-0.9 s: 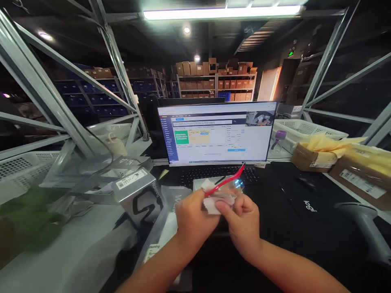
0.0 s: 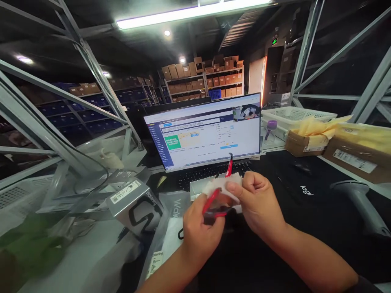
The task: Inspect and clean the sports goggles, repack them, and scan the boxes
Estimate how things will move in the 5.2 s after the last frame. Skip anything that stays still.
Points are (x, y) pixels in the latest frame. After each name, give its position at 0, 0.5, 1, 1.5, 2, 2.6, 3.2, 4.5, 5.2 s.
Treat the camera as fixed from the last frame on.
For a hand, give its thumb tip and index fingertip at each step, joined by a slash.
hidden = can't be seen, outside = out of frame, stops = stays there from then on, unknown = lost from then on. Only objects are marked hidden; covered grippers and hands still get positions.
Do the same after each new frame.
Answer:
red-framed sports goggles: (219, 199) (216, 186) (213, 182) (211, 182) (218, 188) (220, 201) (212, 206) (212, 217) (211, 213)
small white cleaning cloth: (225, 187) (217, 188) (211, 196) (209, 196) (232, 174) (244, 166) (220, 220) (228, 232) (214, 230)
left hand: (216, 207)/(216, 197) (214, 200)/(211, 185) (210, 196)/(207, 183) (207, 198)/(203, 182) (209, 198)/(208, 178) (208, 208)/(216, 185) (207, 207)/(210, 194) (204, 216)/(212, 204) (203, 213)/(216, 206)
right hand: (225, 186)/(253, 199) (219, 185)/(242, 192) (211, 192)/(235, 199) (209, 197)/(231, 208) (228, 169)/(245, 178) (249, 168)/(272, 181) (216, 207)/(241, 212) (223, 240)/(250, 219) (207, 221)/(237, 216)

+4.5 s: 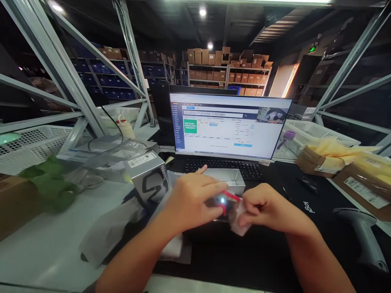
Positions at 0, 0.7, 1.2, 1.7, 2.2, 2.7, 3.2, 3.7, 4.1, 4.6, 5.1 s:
red-framed sports goggles: (226, 203) (224, 199) (225, 202) (227, 203) (228, 196) (226, 202) (213, 187) (231, 169) (247, 177) (246, 171) (235, 173)
small white cleaning cloth: (239, 220) (224, 215) (250, 223) (243, 224) (244, 209) (240, 222) (229, 214) (235, 201) (248, 203) (242, 183) (230, 194)
left hand: (217, 199)/(228, 191) (216, 198)/(230, 194) (215, 198)/(226, 190) (218, 201)/(230, 193) (212, 193)/(224, 186) (218, 199)/(228, 192) (229, 198)/(241, 189) (232, 204)/(229, 177) (233, 207)/(245, 191) (233, 193)/(235, 189) (232, 191)/(233, 186)
right hand: (234, 225)/(262, 214) (220, 205)/(249, 208) (244, 223)/(270, 209) (239, 229)/(265, 215) (241, 209)/(269, 201) (235, 225)/(262, 218) (230, 202)/(255, 214) (233, 189)/(250, 198) (242, 192)/(274, 199) (249, 178)/(261, 189) (228, 189)/(237, 172)

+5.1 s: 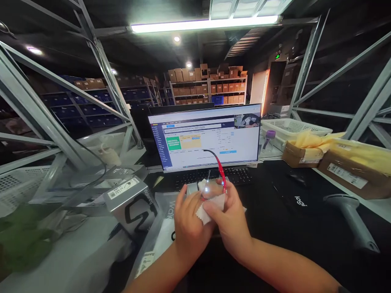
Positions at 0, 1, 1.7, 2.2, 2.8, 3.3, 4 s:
red-framed sports goggles: (213, 186) (213, 179) (216, 177) (216, 187) (226, 210) (227, 214) (220, 227)
small white cleaning cloth: (210, 208) (209, 198) (212, 194) (239, 178) (233, 179) (230, 192) (235, 227)
left hand: (214, 205)/(214, 199) (214, 202)/(209, 200) (216, 202)/(211, 202) (205, 203)/(209, 200) (201, 215)/(213, 218) (205, 220)/(216, 221) (215, 222)/(213, 229)
right hand: (204, 204)/(217, 184) (203, 203)/(214, 180) (210, 190)/(217, 171) (233, 170)/(231, 165) (240, 183)/(241, 179) (236, 185)/(238, 187) (233, 228)/(252, 212)

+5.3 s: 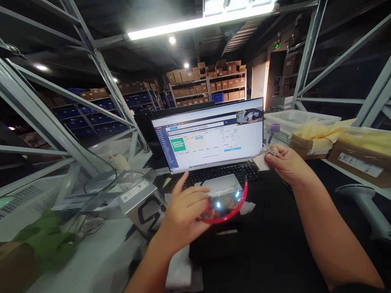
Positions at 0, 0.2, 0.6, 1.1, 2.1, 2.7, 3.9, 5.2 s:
red-framed sports goggles: (224, 205) (219, 200) (211, 193) (171, 203) (205, 196) (206, 210) (206, 175) (240, 140)
small white cleaning cloth: (262, 160) (259, 160) (258, 174) (247, 182) (213, 204) (218, 220) hidden (266, 174)
crumpled translucent white wrap: (246, 208) (246, 208) (246, 208) (246, 208) (246, 208) (246, 208) (246, 208) (237, 214)
left hand: (209, 207)/(210, 211) (205, 204)/(206, 210) (199, 201)/(199, 203) (156, 187)/(182, 198) (204, 202)/(208, 199) (208, 219)/(216, 194) (191, 179)/(204, 176) (221, 213)/(224, 213)
right hand: (265, 156)/(282, 161) (261, 155)/(282, 161) (254, 175)/(270, 171) unknown

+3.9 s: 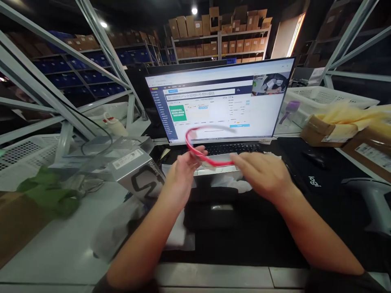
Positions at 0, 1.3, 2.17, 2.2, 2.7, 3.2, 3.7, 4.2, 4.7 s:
red-framed sports goggles: (206, 151) (254, 113) (247, 115) (247, 115) (253, 111) (256, 109) (254, 108) (252, 110) (252, 111)
open silver box tray: (217, 164) (217, 164) (217, 164) (217, 164) (217, 166) (219, 173) (220, 179) (219, 172) (219, 168)
crumpled translucent white wrap: (226, 184) (235, 193) (218, 183) (217, 181) (236, 195) stops
left hand: (188, 154)/(204, 152) (218, 190)/(221, 190) (209, 186)/(209, 192) (208, 184)/(209, 190) (221, 175)/(223, 170) unknown
right hand: (241, 161)/(233, 157) (282, 131)/(281, 127) (274, 134)/(273, 130) (274, 134)/(273, 130) (278, 131)/(279, 129) (282, 127)/(282, 126) (281, 127)/(281, 126) (278, 128)/(277, 127) (278, 128)/(276, 127)

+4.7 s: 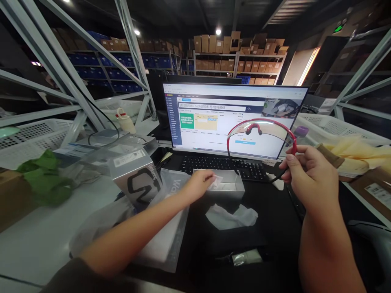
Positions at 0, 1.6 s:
red-framed sports goggles: (261, 133) (222, 185)
open silver box tray: (218, 183) (207, 185)
left hand: (214, 178)/(216, 183) (202, 213)/(202, 164)
right hand: (286, 155)/(284, 152) (252, 185)/(251, 194)

